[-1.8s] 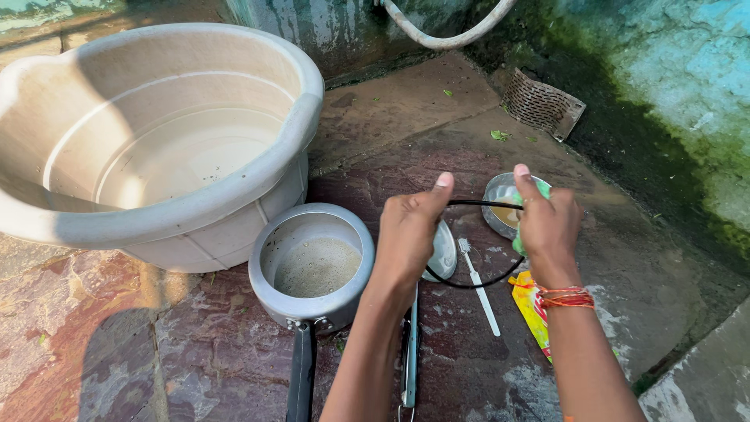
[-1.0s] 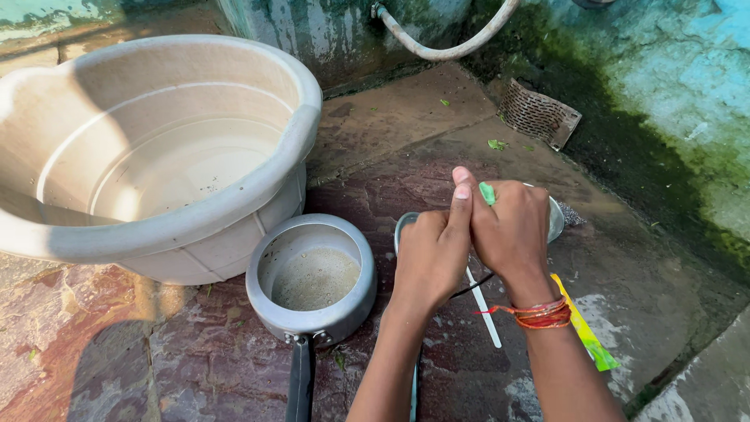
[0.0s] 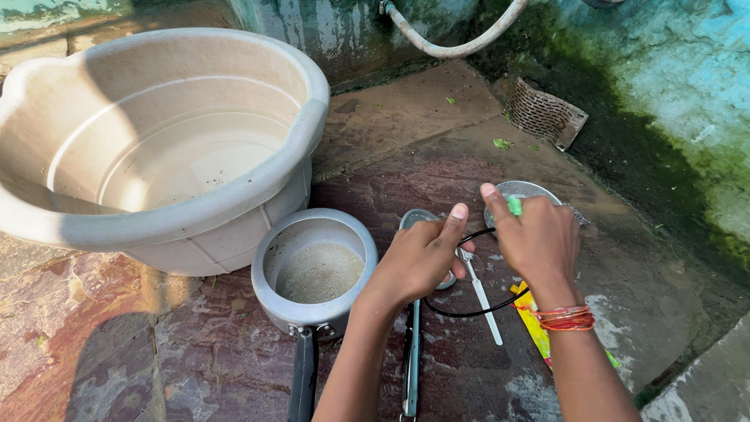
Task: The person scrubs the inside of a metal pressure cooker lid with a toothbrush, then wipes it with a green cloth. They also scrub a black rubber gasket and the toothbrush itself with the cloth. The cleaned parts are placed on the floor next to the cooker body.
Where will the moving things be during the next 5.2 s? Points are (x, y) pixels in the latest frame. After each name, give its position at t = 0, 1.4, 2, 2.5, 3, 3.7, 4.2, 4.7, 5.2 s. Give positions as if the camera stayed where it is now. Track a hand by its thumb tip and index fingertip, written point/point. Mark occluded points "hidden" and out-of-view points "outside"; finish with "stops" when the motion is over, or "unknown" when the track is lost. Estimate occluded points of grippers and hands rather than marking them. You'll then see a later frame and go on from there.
black rubber gasket ring: (478, 272) (484, 263) (494, 266) (477, 267) (472, 270) (466, 276) (483, 262) (475, 267) (475, 271)
green scrubbing cloth: (513, 206) (541, 240) (551, 251) (537, 254) (528, 255) (508, 219) (545, 239) (544, 255) (516, 211)
left hand: (462, 209)/(462, 257) (466, 236)/(457, 270) (465, 246)/(464, 277) (461, 240)/(454, 270) (451, 226)/(446, 261) (443, 222)/(443, 249) (453, 231)/(454, 267) (458, 238)/(462, 264) (473, 223)/(487, 255)
right hand: (490, 197)/(520, 235) (549, 173)/(529, 216) (526, 190)/(528, 224) (519, 184)/(519, 226) (507, 193)/(515, 230) (472, 207)/(513, 248) (505, 199)/(528, 242) (512, 199)/(517, 227) (485, 187)/(508, 223)

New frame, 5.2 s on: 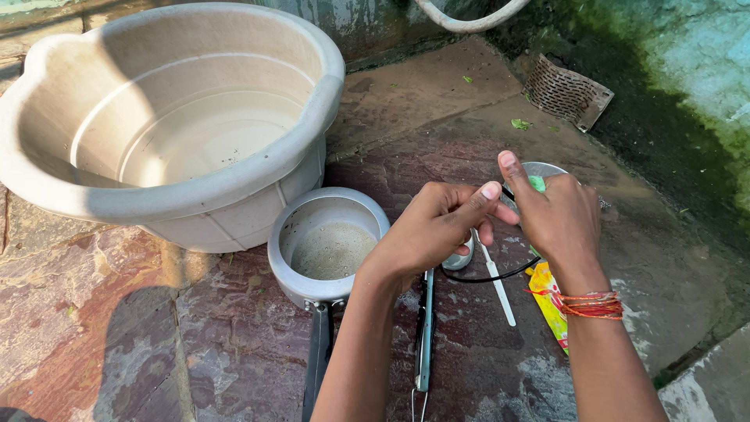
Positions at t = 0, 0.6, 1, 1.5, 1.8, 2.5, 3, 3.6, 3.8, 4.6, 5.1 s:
black rubber gasket ring: (492, 244) (484, 276) (504, 237) (503, 229) (481, 243) (480, 254) (470, 275) (482, 257) (510, 233) (518, 246) (535, 228)
green scrubbing cloth: (536, 184) (488, 189) (547, 187) (553, 206) (499, 205) (489, 209) (504, 202) (522, 194) (578, 207) (570, 172) (585, 157)
left hand: (492, 193)/(506, 226) (495, 200)/(486, 227) (479, 195)/(489, 230) (470, 197)/(476, 224) (484, 189)/(482, 209) (475, 199)/(465, 230) (472, 210)/(469, 222) (504, 210)/(484, 232) (480, 214)/(471, 246) (537, 199)/(519, 220) (530, 187)/(528, 212)
right hand: (505, 158)/(526, 197) (494, 153)/(496, 217) (544, 138)/(558, 198) (549, 151)/(555, 200) (479, 171)/(478, 189) (497, 164)/(490, 204) (471, 178)/(469, 206) (495, 172)/(502, 199) (557, 159)/(562, 181) (541, 148)/(547, 173) (548, 133)/(553, 157)

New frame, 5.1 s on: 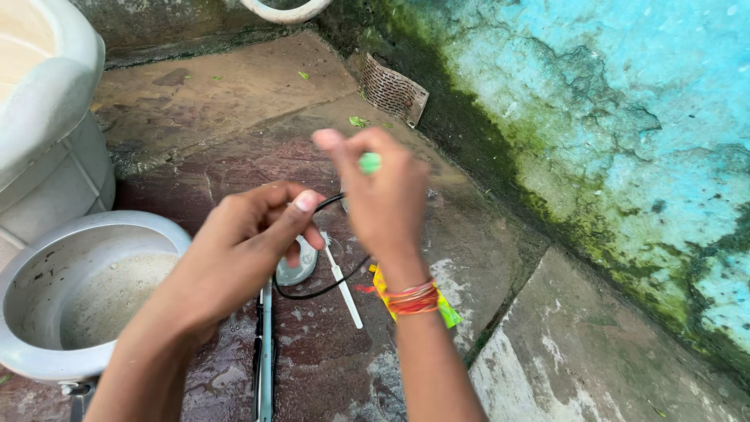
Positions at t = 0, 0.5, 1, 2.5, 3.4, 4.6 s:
black rubber gasket ring: (326, 249) (311, 246) (301, 256) (185, 228) (231, 293) (227, 341)
green scrubbing cloth: (369, 163) (368, 167) (366, 175) (196, 243) (204, 213) (187, 249)
left hand: (310, 203)/(317, 231) (281, 199)/(299, 238) (276, 210)/(285, 249) (169, 232)/(194, 212) (188, 214)/(229, 186) (156, 209)/(197, 182)
right hand: (323, 139)/(344, 164) (321, 149)/(345, 165) (315, 155)/(343, 165) (162, 268)/(184, 219) (199, 227)/(206, 188) (171, 286)/(176, 245)

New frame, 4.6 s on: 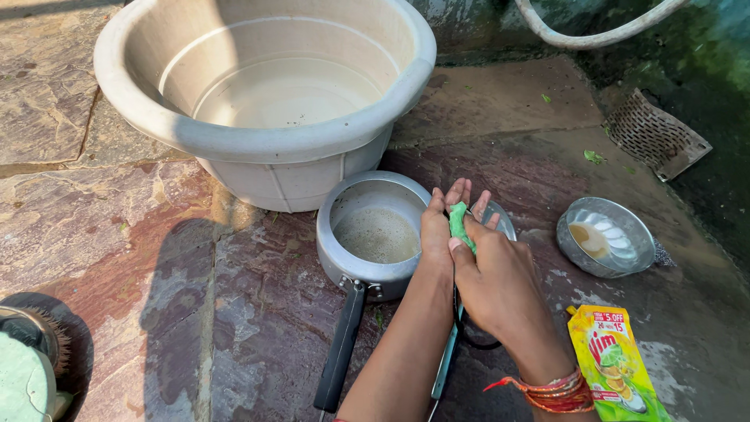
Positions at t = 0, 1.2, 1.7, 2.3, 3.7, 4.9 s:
black rubber gasket ring: (459, 307) (469, 283) (506, 246) (523, 218) (493, 252) (453, 243)
green scrubbing cloth: (459, 224) (469, 201) (522, 179) (546, 232) (484, 257) (484, 257)
white toothbrush: (526, 308) (526, 308) (526, 308) (526, 308) (526, 308) (468, 204)
left hand: (433, 186)/(463, 174) (456, 190)/(473, 176) (486, 191)/(521, 174) (520, 231)/(516, 239) (484, 224)/(499, 240) (428, 224)/(426, 221)
right hand: (457, 248)/(459, 218) (478, 218)/(475, 189) (534, 171)/(516, 168) (549, 211)/(541, 203) (541, 266)/(530, 262) (479, 221)/(481, 210)

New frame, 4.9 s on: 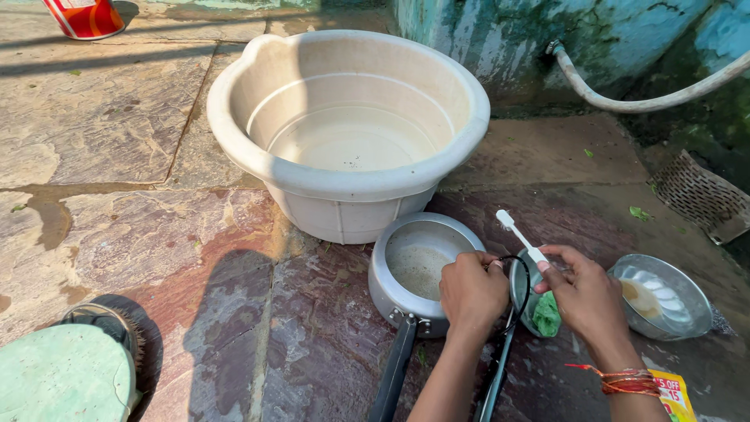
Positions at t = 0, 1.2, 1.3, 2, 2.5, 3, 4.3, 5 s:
black rubber gasket ring: (519, 287) (421, 284) (438, 297) (448, 317) (463, 282) (493, 268) (518, 271) (523, 277)
white toothbrush: (533, 251) hidden hidden hidden (480, 243) (519, 284) (525, 282) (545, 274)
left hand: (495, 266)/(492, 264) (405, 285)/(365, 252) (404, 288)/(367, 250) (411, 279)/(372, 246) (418, 264)/(421, 250) (472, 234)/(511, 239) (503, 259)/(494, 233) (523, 266)/(526, 231)
right hand: (544, 269)/(545, 258) (447, 279)/(443, 278) (456, 255)/(457, 254) (434, 282)/(429, 281) (499, 253)/(503, 259) (542, 304)/(535, 312) (540, 304)/(546, 316) (552, 292)/(556, 301)

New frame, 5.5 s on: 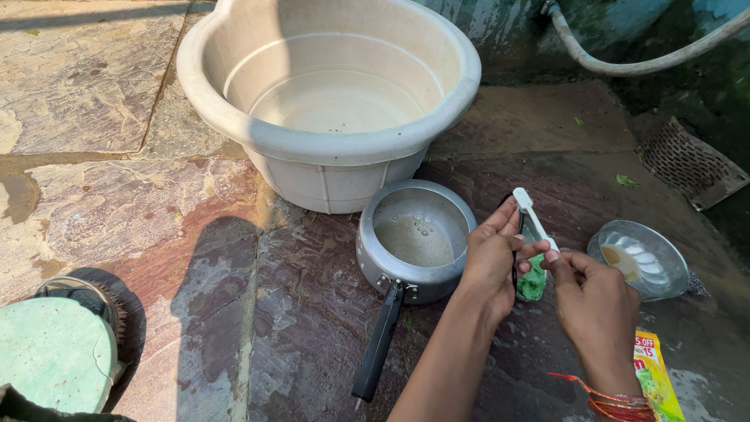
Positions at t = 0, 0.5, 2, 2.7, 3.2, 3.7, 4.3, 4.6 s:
black rubber gasket ring: (517, 240) (535, 254) (513, 233) (558, 233) (506, 223) (519, 234) (538, 238) (539, 239)
white toothbrush: (543, 234) (563, 226) (556, 239) (574, 212) (550, 231) (557, 231) stops
left hand: (516, 244)/(514, 200) (538, 250)/(534, 199) (537, 236)/(512, 187) (568, 244)/(545, 187) (532, 224)/(514, 192) (537, 231)/(513, 187) (552, 248)/(521, 186) (550, 250)/(517, 174)
right hand: (553, 251)/(555, 256) (575, 248)/(573, 250) (569, 255)/(568, 288) (586, 234)/(581, 255) (564, 253)/(564, 282) (571, 251)/(572, 280) (574, 256)/(570, 279) (578, 258)/(575, 288)

